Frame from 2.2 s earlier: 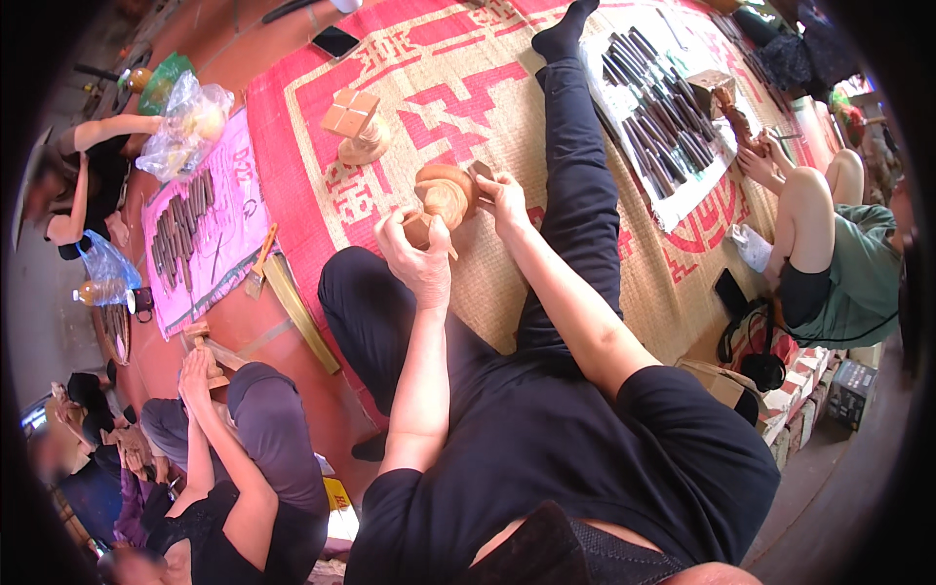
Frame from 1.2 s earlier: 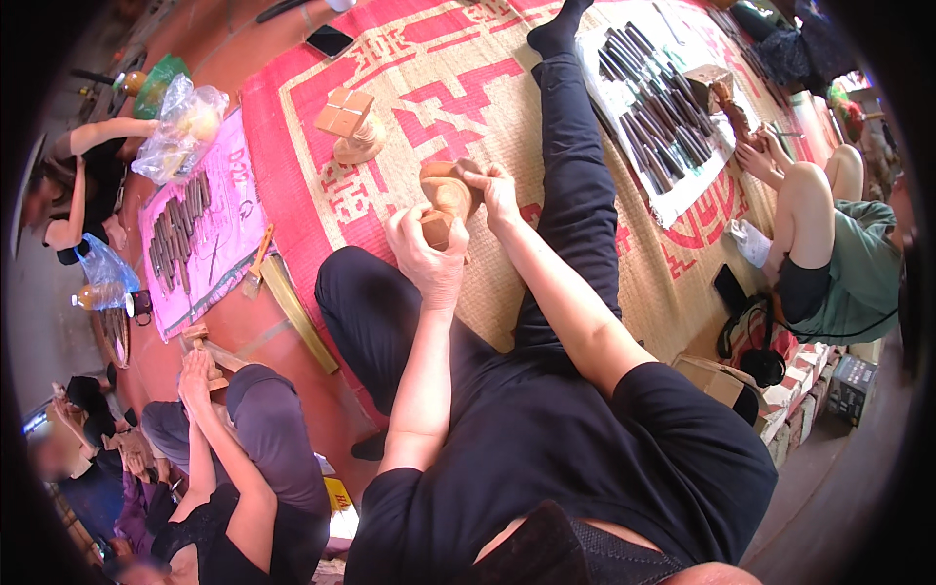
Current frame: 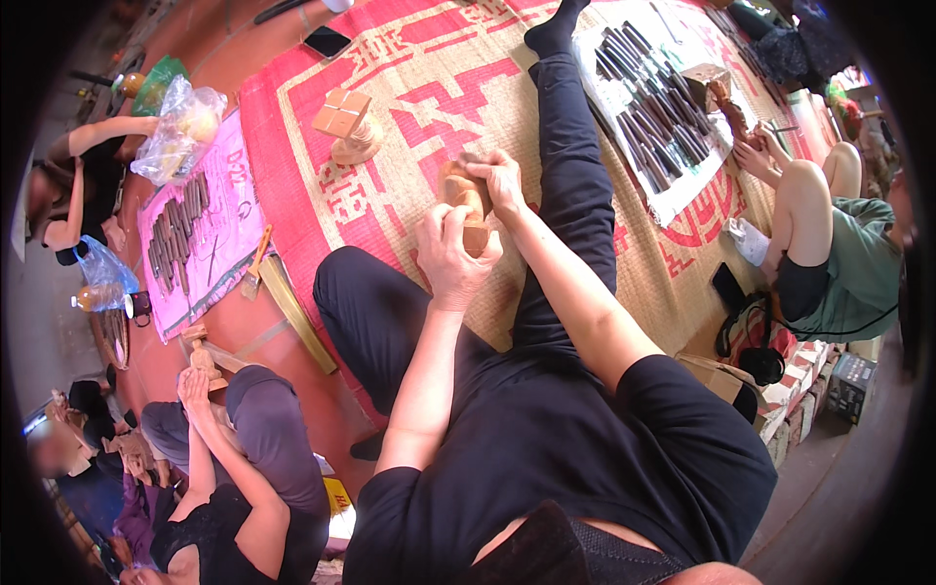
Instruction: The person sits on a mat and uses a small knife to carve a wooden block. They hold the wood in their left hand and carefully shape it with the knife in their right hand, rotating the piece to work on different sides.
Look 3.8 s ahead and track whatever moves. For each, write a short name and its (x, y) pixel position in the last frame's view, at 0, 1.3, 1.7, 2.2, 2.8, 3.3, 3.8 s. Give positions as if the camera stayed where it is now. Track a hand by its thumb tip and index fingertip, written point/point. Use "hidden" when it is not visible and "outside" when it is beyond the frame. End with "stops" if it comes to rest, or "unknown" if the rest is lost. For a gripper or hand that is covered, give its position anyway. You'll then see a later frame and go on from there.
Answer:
carved wooden figure with square base: (467, 202) (474, 237) (441, 228) (447, 222) (455, 226) stops
small flat carving blade: (472, 158) (485, 169) (482, 190) (477, 199) (477, 188) (480, 176) (466, 177)
left hand: (486, 234)/(466, 215) (458, 255)/(428, 236) (404, 230)/(400, 221) (455, 238)/(408, 201) (458, 250)/(429, 220) (465, 256)/(436, 229) (471, 259)/(443, 230)
right hand: (468, 167)/(480, 168) (485, 176)/(497, 178) (481, 196)/(494, 198) (479, 203)/(492, 206) (473, 195)/(488, 198) (474, 185)/(483, 185) (467, 188)/(475, 187)

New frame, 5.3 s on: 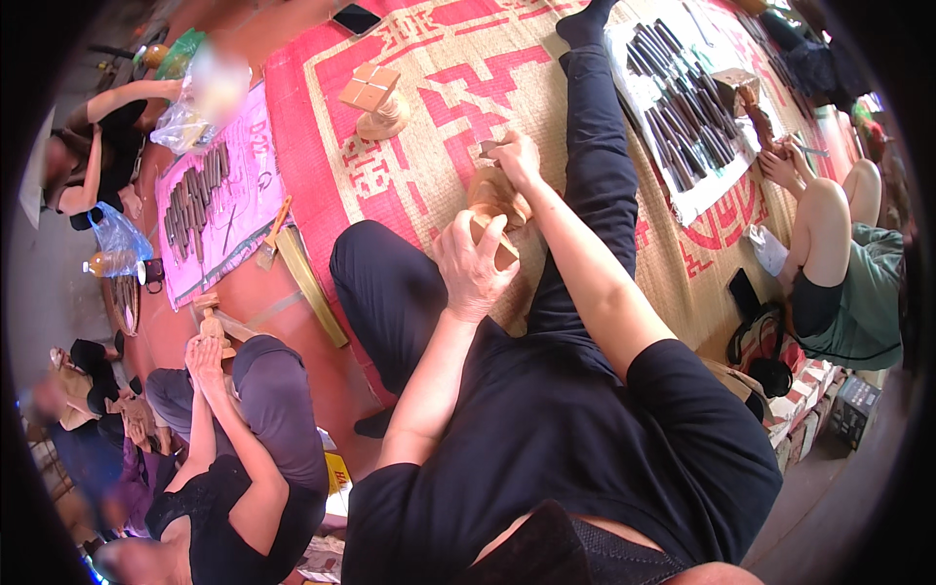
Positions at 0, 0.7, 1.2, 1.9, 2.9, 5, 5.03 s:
carved wooden figure with square base: (494, 206) (488, 209) (493, 205) (476, 208) stops
small flat carving blade: (490, 146) (484, 157) (501, 151) (487, 172) (505, 157) stops
left hand: (507, 253)/(502, 215) (505, 249)/(499, 213) (506, 245)/(497, 211) (491, 235)/(470, 205) (485, 228)/(462, 203) (481, 230)/(454, 206) (478, 230)/(451, 206)
right hand: (481, 155)/(488, 153) (485, 167)/(491, 165) (499, 158)/(507, 159) (491, 178)/(498, 174) (500, 165)/(510, 166) (512, 167)/(522, 171) (509, 170)/(519, 173)

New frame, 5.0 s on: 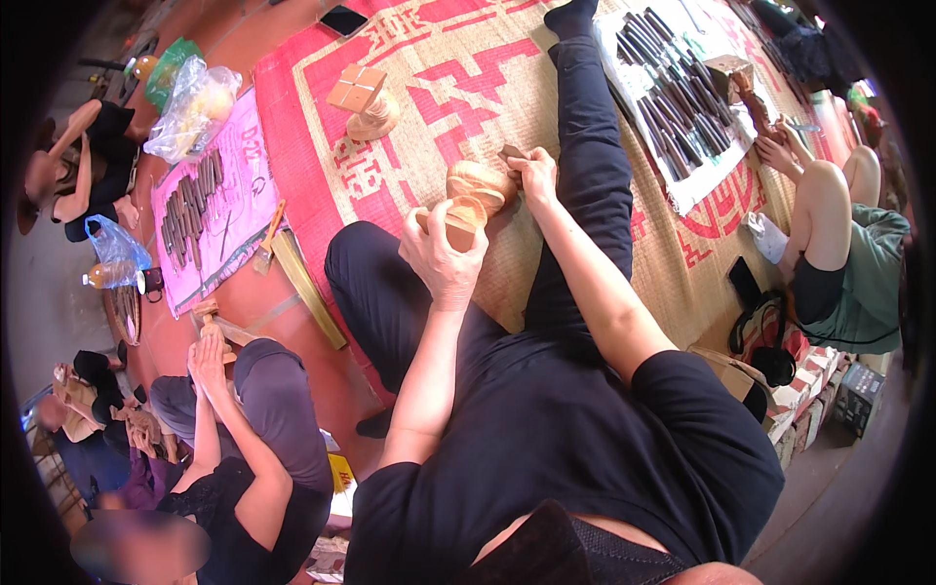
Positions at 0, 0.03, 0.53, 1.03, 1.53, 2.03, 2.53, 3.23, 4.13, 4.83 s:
carved wooden figure with square base: (472, 199) (468, 199) (465, 199) (461, 198) (458, 198) (462, 197) (475, 197) (474, 198) (493, 193) (496, 205)
small flat carving blade: (512, 152) (506, 152) (505, 162) (501, 170) (493, 172) (493, 171) (510, 155) (489, 155) (502, 139) (482, 150)
left hand: (476, 225)/(448, 201) (474, 226)/(445, 202) (469, 224)/(441, 201) (466, 223)/(434, 202) (460, 218)/(427, 199) (468, 218)/(434, 198) (478, 225)/(452, 200) (488, 228)/(465, 199) (497, 233)/(482, 199) (521, 240)/(484, 194)
right hand: (507, 161)/(518, 165) (504, 163)/(515, 167) (503, 169)/(517, 173) (497, 175)/(511, 180) (494, 173)/(506, 176) (496, 172)/(509, 176) (504, 164)/(516, 168) (490, 164)/(499, 164) (490, 148)/(500, 148) (484, 158)/(487, 154)

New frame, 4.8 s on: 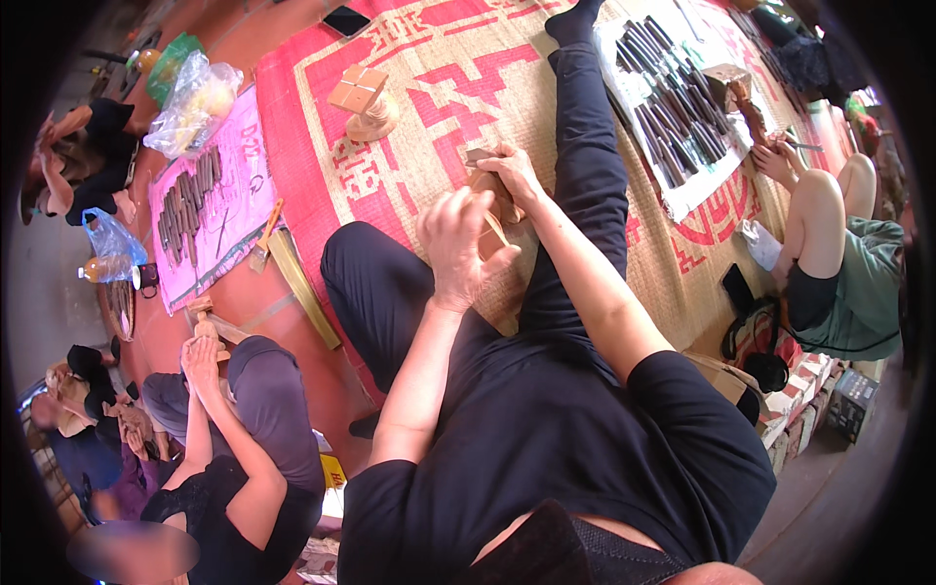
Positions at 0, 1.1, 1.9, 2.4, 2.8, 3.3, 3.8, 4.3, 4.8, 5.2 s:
carved wooden figure with square base: (491, 209) (464, 207) (457, 207) stops
small flat carving blade: (478, 155) (483, 171) (463, 166) (459, 172) (456, 169) (461, 168) (470, 157) (452, 168) (461, 173) (462, 177)
left hand: (515, 244)/(480, 198) (440, 187)/(428, 183) (440, 187)/(426, 183) (438, 184)/(428, 180) (435, 184)/(423, 180) (440, 183)/(428, 179) (439, 183)/(425, 177) stops
right hand: (480, 163)/(483, 159) (480, 178)/(486, 177) (463, 170)/(473, 170) (450, 181)/(460, 178) (445, 176)/(454, 175) (453, 169)/(461, 165) (454, 165)/(466, 164) (456, 172)/(463, 167) (460, 179)/(470, 178) (461, 181)/(472, 180)

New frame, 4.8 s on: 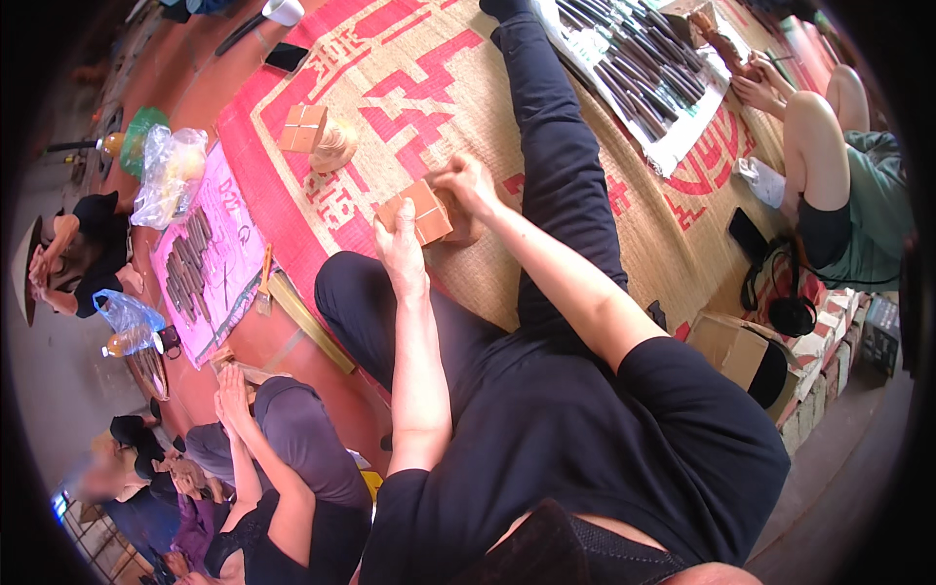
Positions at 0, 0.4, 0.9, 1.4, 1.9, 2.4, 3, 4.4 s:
small flat carving blade: (436, 175) (438, 179) (441, 186) (443, 184) (462, 173) (452, 179) (448, 187) (462, 225)
right hand: (436, 181)/(447, 177) (438, 183)/(449, 179) (443, 188)/(455, 183) (451, 190)/(460, 184) (455, 181)/(467, 177) (455, 186)/(465, 182) (447, 195)/(459, 187) (467, 226)/(468, 219)

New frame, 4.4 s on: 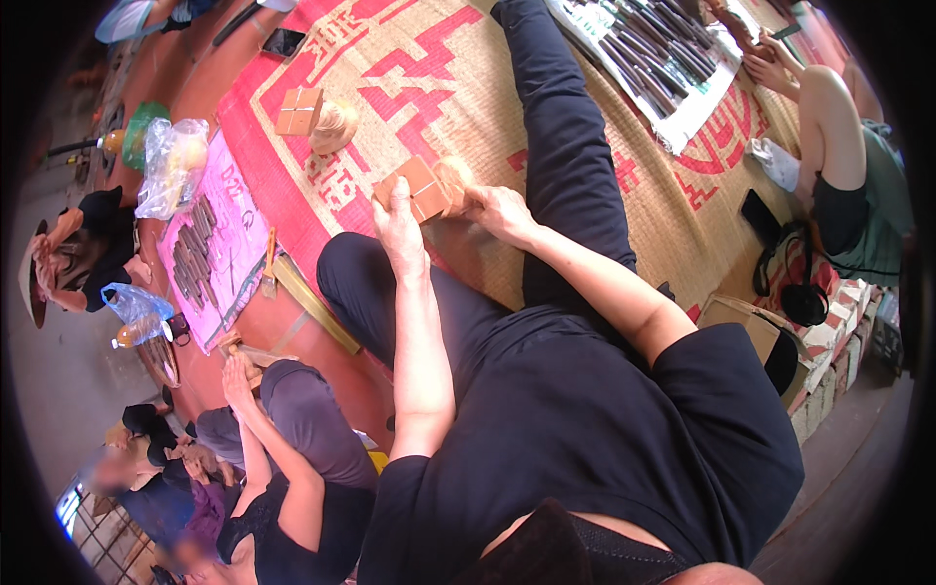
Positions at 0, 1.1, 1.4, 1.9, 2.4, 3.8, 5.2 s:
small flat carving blade: (464, 203) (478, 177) (473, 172) (441, 167) (441, 161) (430, 151) (434, 154)
left hand: (396, 181)/(392, 174) (371, 178)/(368, 176) (405, 157)/(380, 143) (399, 154)/(390, 145) stops
right hand: (469, 204)/(470, 197) (477, 188)/(485, 188) (475, 181)/(485, 180) (446, 168)/(454, 162) (443, 165)/(453, 159) (430, 156)/(439, 153) (438, 163)/(437, 157)

